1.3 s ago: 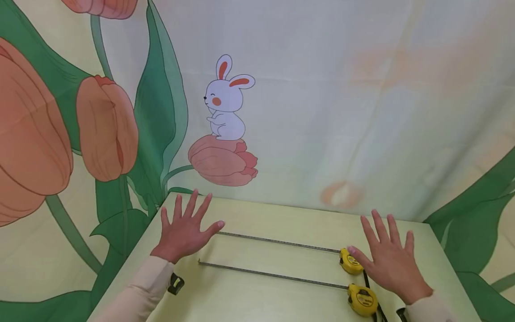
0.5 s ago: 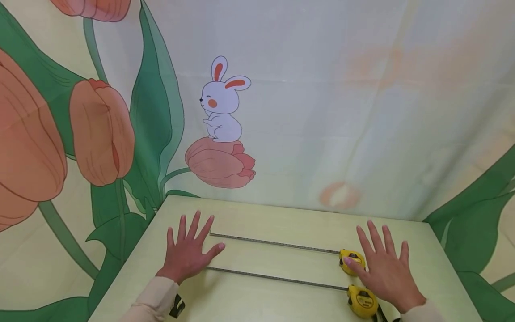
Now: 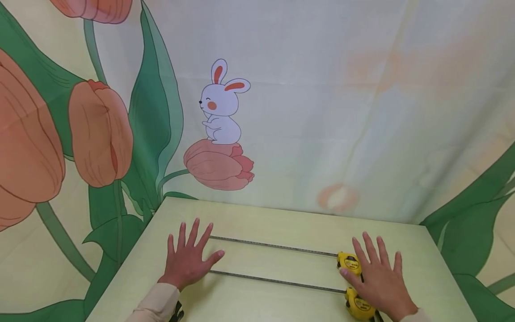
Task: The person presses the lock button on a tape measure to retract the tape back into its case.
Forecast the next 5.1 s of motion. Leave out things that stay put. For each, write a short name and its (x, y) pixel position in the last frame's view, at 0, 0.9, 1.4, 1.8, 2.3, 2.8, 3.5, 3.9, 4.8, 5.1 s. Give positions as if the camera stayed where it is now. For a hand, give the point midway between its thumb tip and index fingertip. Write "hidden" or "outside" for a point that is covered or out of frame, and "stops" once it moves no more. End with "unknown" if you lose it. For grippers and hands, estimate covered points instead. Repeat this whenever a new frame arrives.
yellow tape measure: (360, 305) (360, 305) (360, 305) (360, 305) (356, 306) (365, 299) (376, 280) (380, 272) (384, 273) (387, 269)
left hand: (216, 229) (216, 239) (214, 250) (207, 255) (200, 257) (200, 249) (194, 233) (191, 223) (186, 221) (186, 220)
right hand: (330, 244) (327, 262) (325, 278) (325, 289) (331, 290) (337, 285) (344, 275) (347, 263) (351, 263) (355, 252)

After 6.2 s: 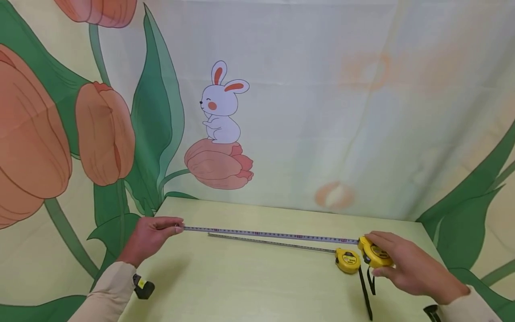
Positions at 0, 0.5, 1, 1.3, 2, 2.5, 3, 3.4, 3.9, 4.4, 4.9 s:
yellow tape measure: (374, 251) (373, 253) (373, 252) (371, 251) (371, 248) (372, 248) (368, 248) (367, 247) (367, 245) stops
right hand: (350, 243) (348, 244) (348, 244) (347, 244) (346, 241) (347, 241) (344, 240) (343, 239) (343, 238) stops

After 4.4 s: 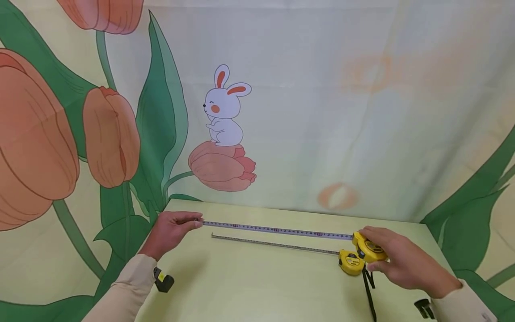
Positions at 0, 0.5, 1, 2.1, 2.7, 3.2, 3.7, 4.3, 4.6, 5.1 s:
yellow tape measure: (369, 247) (366, 246) (366, 245) (360, 246) (356, 246) (355, 244) (353, 244) stops
right hand: (346, 239) (343, 237) (342, 238) (337, 238) (334, 239) (332, 236) (332, 236) (329, 236) stops

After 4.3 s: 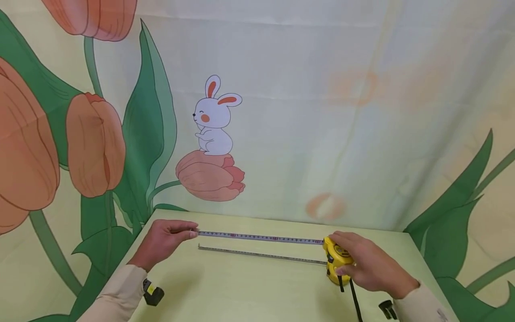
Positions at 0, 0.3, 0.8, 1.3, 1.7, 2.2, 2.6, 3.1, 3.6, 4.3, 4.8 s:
yellow tape measure: (339, 250) (340, 250) (337, 250) (335, 249) (333, 248) (331, 248) (331, 246) (331, 245) (329, 245) stops
left hand: (200, 222) (200, 222) (200, 222) (202, 224) (203, 224) (205, 223) (206, 222) (208, 222) stops
right hand: (318, 243) (319, 243) (316, 243) (314, 243) (312, 243) (311, 242) (310, 240) (311, 238) (309, 239) stops

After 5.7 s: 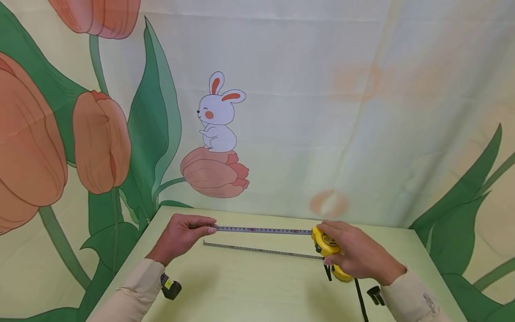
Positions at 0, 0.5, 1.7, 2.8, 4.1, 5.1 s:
yellow tape measure: (327, 241) (325, 239) (319, 239) (316, 238) (313, 238) (311, 238)
right hand: (307, 236) (306, 235) (300, 235) (297, 233) stops

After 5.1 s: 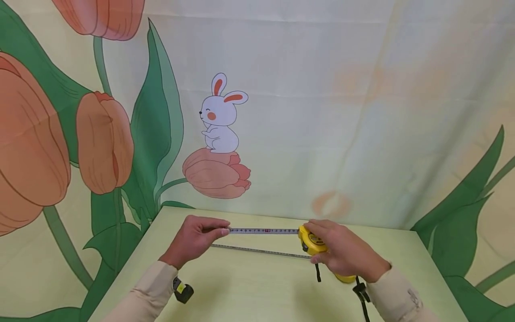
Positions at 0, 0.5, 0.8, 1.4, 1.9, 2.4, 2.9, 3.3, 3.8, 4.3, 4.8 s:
yellow tape measure: (313, 240) (310, 240) (310, 240) (307, 238) (305, 239) (303, 239) (302, 239) (302, 239) (300, 240) (299, 243) (297, 245)
left hand: (228, 221) (229, 221) (229, 221) (233, 221) (235, 222) (237, 223) (238, 223) (239, 223) (241, 223) (243, 224) (247, 226)
right hand: (296, 235) (293, 234) (293, 235) (291, 233) (289, 234) (287, 234) (286, 233) (284, 236) (283, 240) stops

